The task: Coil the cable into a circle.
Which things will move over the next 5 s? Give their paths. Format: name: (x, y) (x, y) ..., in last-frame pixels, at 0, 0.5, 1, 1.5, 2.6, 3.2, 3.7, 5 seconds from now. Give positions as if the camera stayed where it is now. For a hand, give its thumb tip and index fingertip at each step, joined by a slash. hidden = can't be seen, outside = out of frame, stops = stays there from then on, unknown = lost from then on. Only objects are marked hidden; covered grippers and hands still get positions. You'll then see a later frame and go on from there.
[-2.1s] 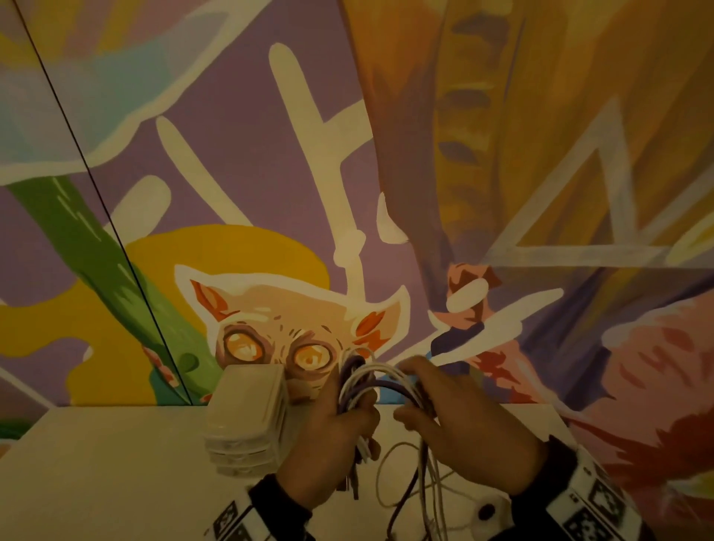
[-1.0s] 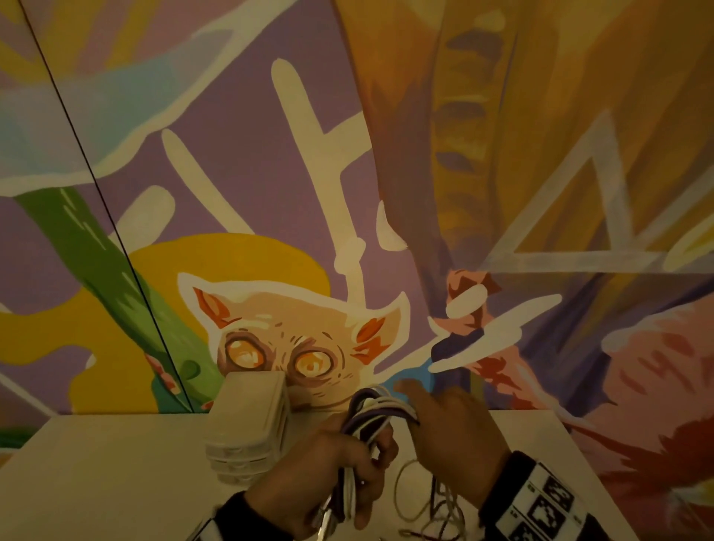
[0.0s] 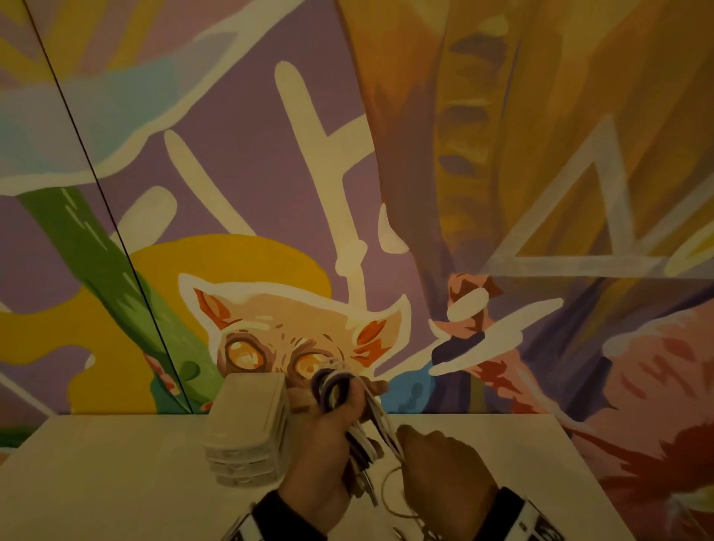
bundle of black and white cables: (344, 407) (328, 407) (379, 468) (347, 451) (213, 357) (309, 388) (338, 440) (366, 494)
left hand: (365, 383)/(381, 388) (345, 372)/(347, 377) (395, 440)/(408, 418) (364, 513)/(374, 475) (241, 402)/(244, 378) (328, 433)/(334, 411) (374, 464)/(371, 420) (392, 519)/(399, 477)
right hand: (408, 461)/(403, 451) (387, 478)/(398, 471) (389, 476)/(390, 464) (425, 496)/(422, 444) (477, 523)/(485, 515) (383, 457)/(390, 474) (376, 534)/(376, 537) (404, 457)/(397, 440)

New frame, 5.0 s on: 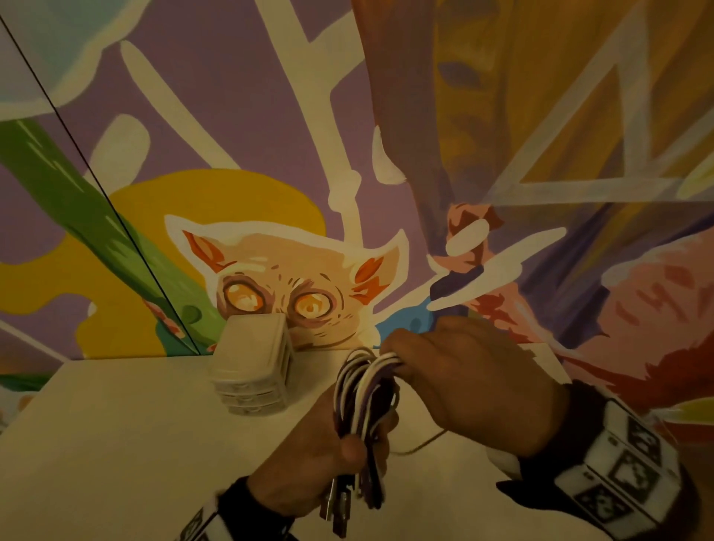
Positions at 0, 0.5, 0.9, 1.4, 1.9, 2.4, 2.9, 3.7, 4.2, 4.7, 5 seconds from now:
bundle of black and white cables: (361, 407) (321, 366) (333, 369) (340, 370) (321, 372) (294, 361) (359, 407) (346, 394) (344, 394) (331, 390) (322, 392)
left hand: (386, 426)/(395, 394) (350, 378)/(354, 352) (359, 384)/(352, 333) (375, 370)/(360, 344) (358, 367)/(356, 354) (318, 349)/(320, 336) (386, 416)/(403, 412) (388, 415)/(379, 371) (384, 397)/(368, 369) (363, 393)/(375, 364) (344, 377)/(349, 375)
right hand: (399, 372)/(391, 357) (419, 378)/(419, 364) (401, 450)/(411, 420) (375, 417)/(381, 413) (366, 411)/(363, 386) (366, 453)/(376, 387) (367, 395)/(380, 382) (377, 385)/(370, 389) (379, 399)/(367, 377) (367, 411)/(358, 366) (362, 445)/(342, 388)

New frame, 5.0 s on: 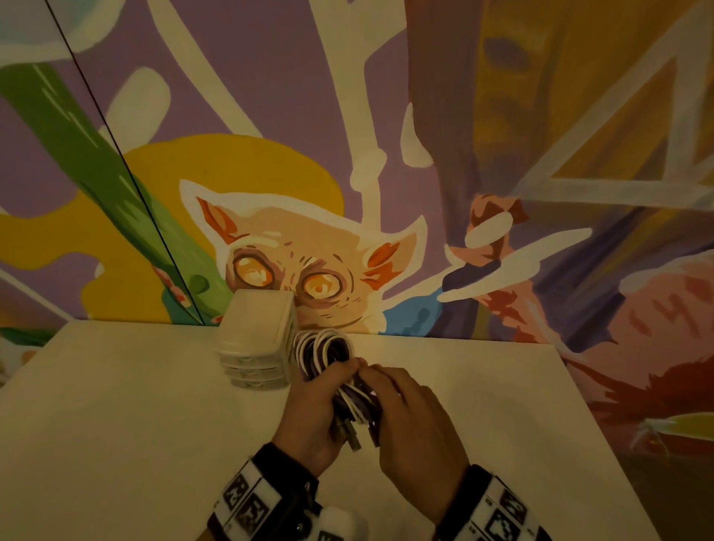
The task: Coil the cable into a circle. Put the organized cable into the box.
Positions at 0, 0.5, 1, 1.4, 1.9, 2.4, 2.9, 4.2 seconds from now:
bundle of black and white cables: (335, 374) (246, 410) (229, 377) (234, 377) (236, 372) (225, 435) (219, 434) (229, 349)
translucent plastic drawer: (254, 375) (254, 375) (244, 366) (234, 358) (220, 347) (193, 355) (180, 339) (180, 339)
left hand: (359, 361)/(364, 359) (257, 392)/(259, 408) (234, 365)/(237, 370) (238, 362)/(250, 355) (243, 360)/(247, 359) (233, 420)/(235, 423) (225, 419)/(231, 424) (240, 353)/(236, 344)
right hand: (371, 430)/(356, 372) (308, 415)/(301, 409) (266, 354)/(258, 345) (266, 350)/(260, 339) (270, 350)/(260, 341) (265, 347)/(259, 340) (267, 349)/(259, 340) (268, 351)/(259, 340)

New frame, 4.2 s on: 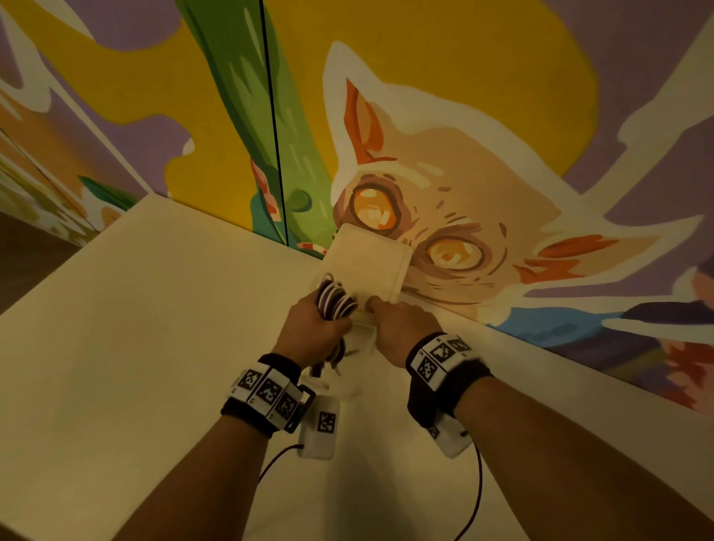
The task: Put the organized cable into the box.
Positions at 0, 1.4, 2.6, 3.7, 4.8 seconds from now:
bundle of black and white cables: (335, 312) (343, 333) (348, 356) (345, 346) (343, 341)
left hand: (347, 321)/(346, 310) (350, 338)/(341, 338) (341, 315)/(332, 329) (353, 363)/(338, 320) (345, 393)/(353, 332)
right hand: (380, 328)/(369, 306) (370, 316)/(368, 307) (367, 317)/(369, 305) (375, 354)/(380, 342) (338, 387)/(335, 391)

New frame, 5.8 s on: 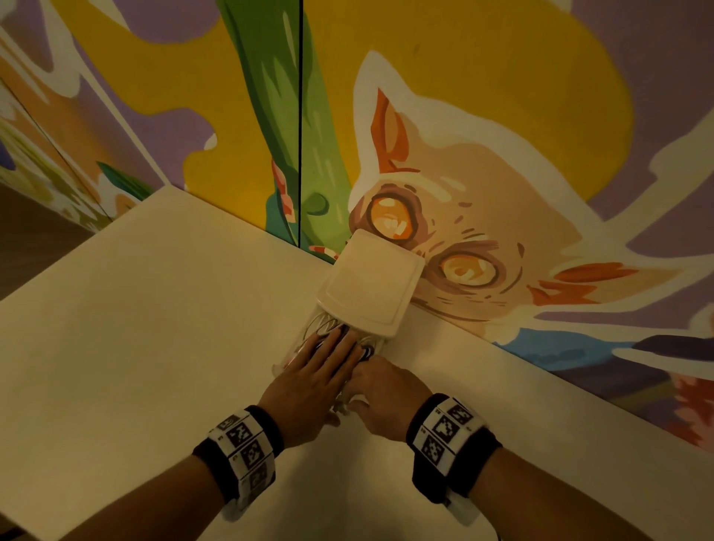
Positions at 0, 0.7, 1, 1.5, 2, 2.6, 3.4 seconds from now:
bundle of black and white cables: (340, 340) (341, 343) (341, 341) (342, 337) (350, 335) (354, 330) (354, 330)
translucent plastic drawer: (326, 352) (326, 352) (332, 352) (336, 348) (341, 335) stops
left hand: (343, 433)/(354, 349) (347, 416)/(350, 364) (343, 423)/(354, 363) (350, 407)/(357, 356) (354, 377)/(359, 345) (351, 351)/(344, 331) (342, 342)/(324, 321)
right hand: (345, 399)/(341, 401) (369, 437)/(355, 413) (366, 418)/(352, 408) (374, 408)/(362, 397) (382, 322)/(384, 306) (381, 326)/(386, 306) (377, 341)/(383, 308)

